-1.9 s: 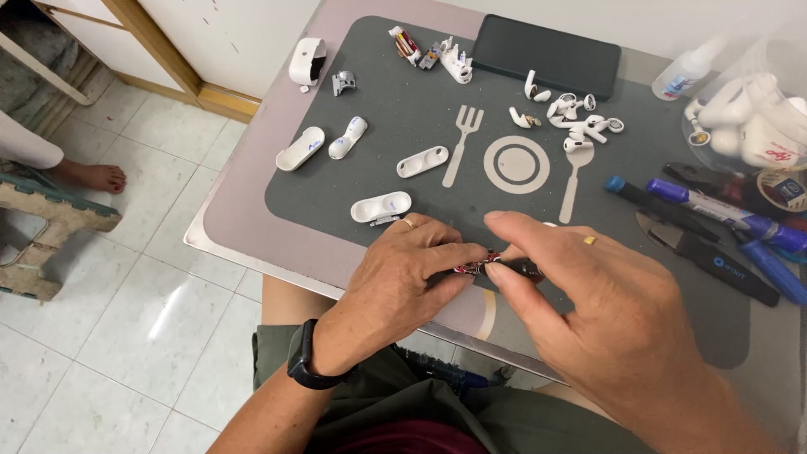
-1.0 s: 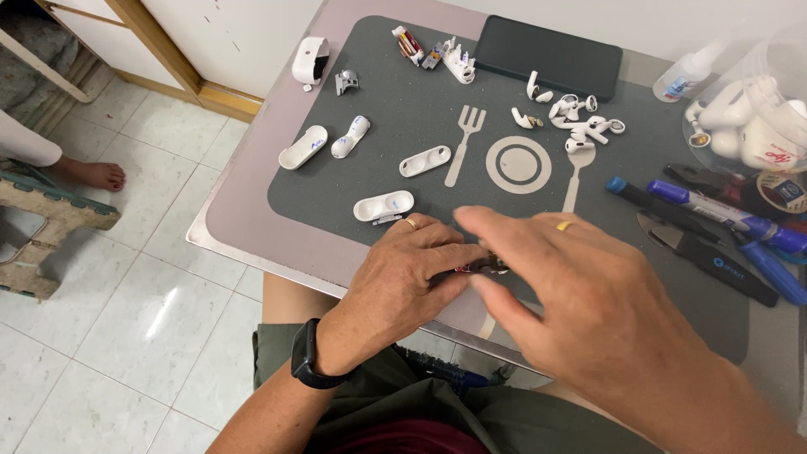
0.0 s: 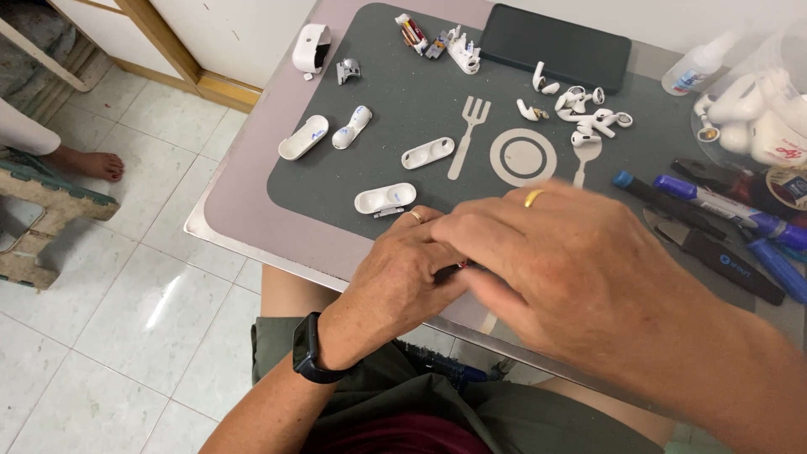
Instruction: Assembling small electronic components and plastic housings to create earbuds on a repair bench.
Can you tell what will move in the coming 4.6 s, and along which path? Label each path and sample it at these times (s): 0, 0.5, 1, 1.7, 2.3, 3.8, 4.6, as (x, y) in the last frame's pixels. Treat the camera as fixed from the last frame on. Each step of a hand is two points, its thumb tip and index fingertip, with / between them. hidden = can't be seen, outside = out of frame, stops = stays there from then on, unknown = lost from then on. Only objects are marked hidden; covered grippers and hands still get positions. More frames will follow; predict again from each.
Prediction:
red circuit board assembly: (458, 266) hidden hidden hidden hidden (507, 265) (502, 277)
black precision screwdriver: hidden hidden hidden hidden hidden (640, 319) (619, 319)
left hand: (468, 266)/(472, 271) (469, 265)/(460, 282) (464, 265)/(457, 283) (459, 263)/(460, 277) (467, 268)/(459, 277) (493, 262)/(498, 249) (499, 285)/(510, 260)
right hand: (465, 251)/(446, 236) (487, 249)/(436, 242) (475, 233)/(444, 237) (503, 253)/(425, 225) (454, 248)/(433, 235) (648, 318)/(676, 285) (634, 321)/(663, 288)

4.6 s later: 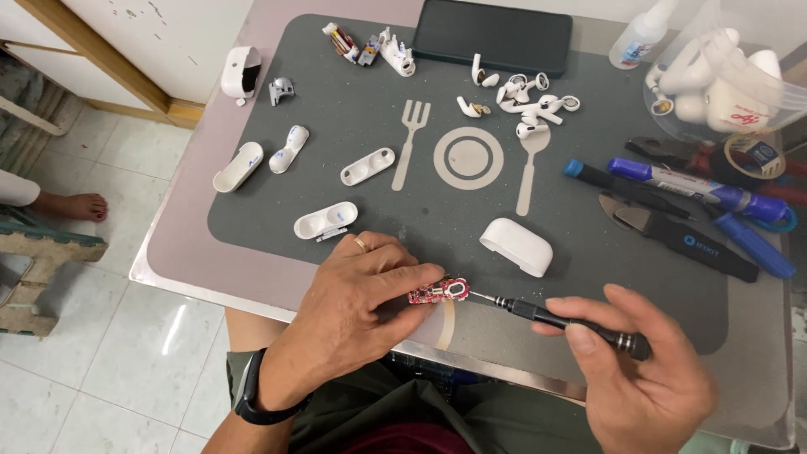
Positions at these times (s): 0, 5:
red circuit board assembly: (439, 291) (434, 266)
black precision screwdriver: (564, 322) (711, 341)
left hand: (437, 299)/(445, 273) (420, 276)/(425, 226)
right hand: (578, 322)/(605, 284) (797, 352)/(774, 324)

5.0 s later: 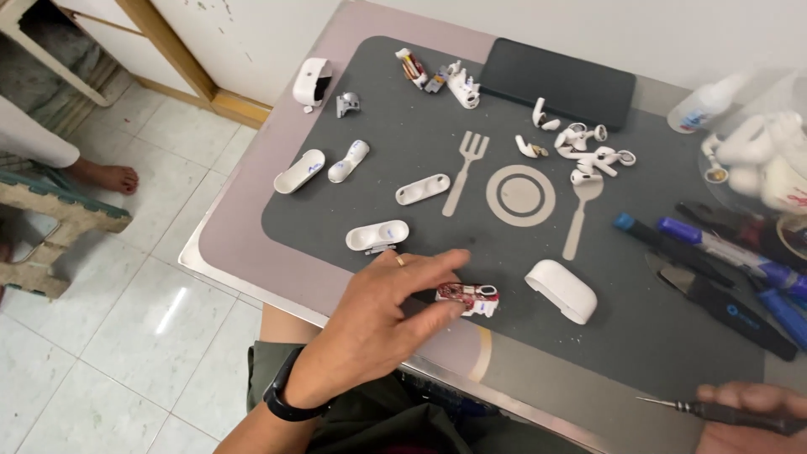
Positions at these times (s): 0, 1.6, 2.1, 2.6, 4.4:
black precision screwdriver: (725, 412) hidden (684, 387) (729, 406) (705, 410)
white case lid with metal hinge: (377, 236) (369, 232) (360, 237) (381, 232) (381, 232)
flat white case insert with holes: (422, 189) (422, 189) (422, 189) (422, 189) (428, 215)
left hand: (458, 308)/(469, 259) (357, 249)/(367, 229) (340, 230)/(357, 215) (415, 265)/(419, 240) (440, 181)/(450, 181)

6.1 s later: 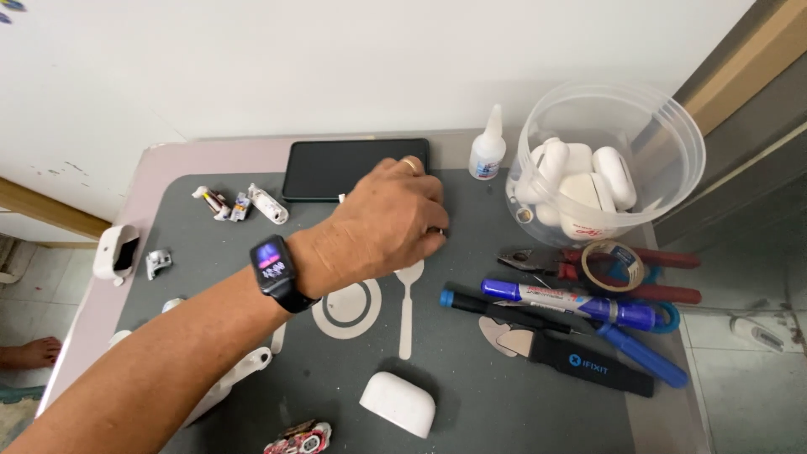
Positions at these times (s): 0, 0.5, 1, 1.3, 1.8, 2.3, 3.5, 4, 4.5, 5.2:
black precision screwdriver: hidden outside outside outside (386, 314) (412, 303) (424, 322) (466, 247) (521, 319) (429, 418)
round white earbud speaker cap: hidden hidden hidden (453, 210) (398, 256) (346, 299) (353, 321) (443, 246) stops
left hand: (441, 235)/(429, 235) (409, 240)/(416, 235) (412, 221)/(414, 242) (444, 223)/(441, 223) (325, 319)/(333, 302) (327, 319)/(343, 291) (318, 319)/(324, 335) (301, 301)/(289, 324) (278, 290)/(256, 315) (377, 290)/(402, 273)

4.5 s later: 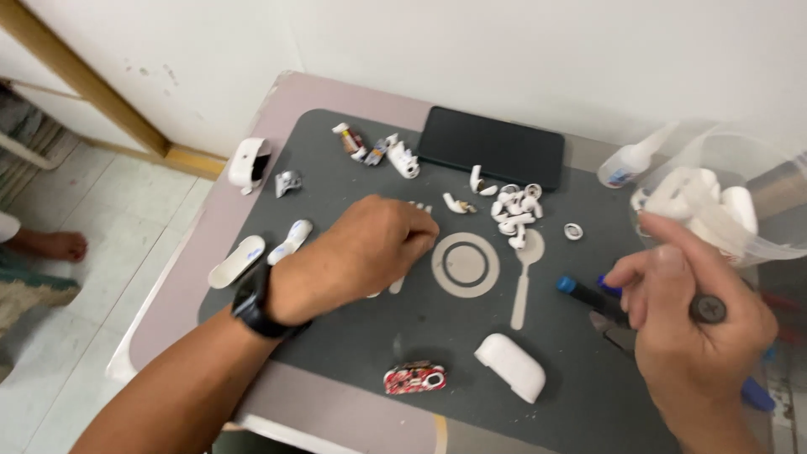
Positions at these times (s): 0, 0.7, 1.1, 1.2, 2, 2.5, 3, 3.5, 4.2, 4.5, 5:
black precision screwdriver: (705, 309) (564, 380) (549, 379) (549, 379) (546, 379) (551, 376) stops
white earbud with black vent: hidden (533, 258) (512, 244) stops
open white earbud with gold interior: hidden (522, 239) (538, 237) stops
left hand: (421, 233)/(403, 250) (508, 258)/(534, 249) (491, 228)/(505, 222) (478, 186)/(488, 195) (519, 193)/(523, 186) (494, 183)/(502, 186) (509, 182)/(514, 184) (495, 182)/(477, 192) (489, 204)/(474, 210) (508, 202)/(538, 194) (512, 185)/(521, 185)
right hand: (664, 248)/(647, 217) (534, 327)/(524, 324) (532, 366)/(509, 332) (558, 374)/(512, 329) (569, 377)/(512, 332) (575, 376)/(519, 329) (571, 376)/(517, 331) (570, 369)/(519, 325) (578, 363)/(533, 338) (579, 362)/(538, 340) (580, 366)/(553, 351)

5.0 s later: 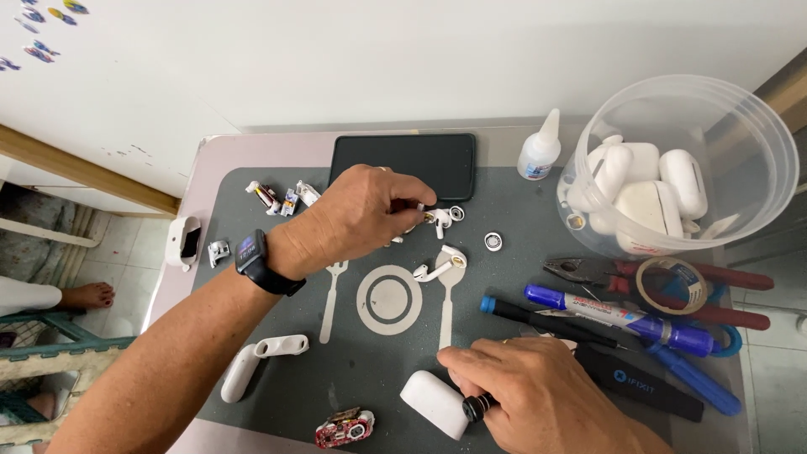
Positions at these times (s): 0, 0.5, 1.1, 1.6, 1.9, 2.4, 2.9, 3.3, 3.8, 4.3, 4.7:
red circuit board assembly: (344, 428) (344, 428) (344, 428) (344, 428) (344, 428) outside outside outside (326, 451) (333, 451) (342, 443)
black precision screwdriver: (478, 406) (480, 406) (485, 405) (614, 404) (597, 366) (564, 336) (557, 346) (576, 305) (592, 258) (554, 294) (535, 308)
white earbud with black vent: (430, 272) (430, 272) (432, 261) (433, 251) stops
left hand: (419, 210)/(430, 207) (414, 234)/(415, 225) (420, 261)/(411, 260) (255, 346)/(260, 336) outside/(305, 427) outside outside outside outside/(300, 430) outside/(314, 449) outside/(324, 434)
right hand: (513, 391)/(473, 385) (518, 387)/(472, 386) (518, 388)/(466, 380) (535, 364)/(505, 330) (558, 348)/(536, 304) (529, 321)/(525, 302) (517, 332)/(548, 268) (535, 310)/(552, 267) (553, 279)/(571, 236) (524, 305)/(530, 260) (505, 314)/(500, 265)

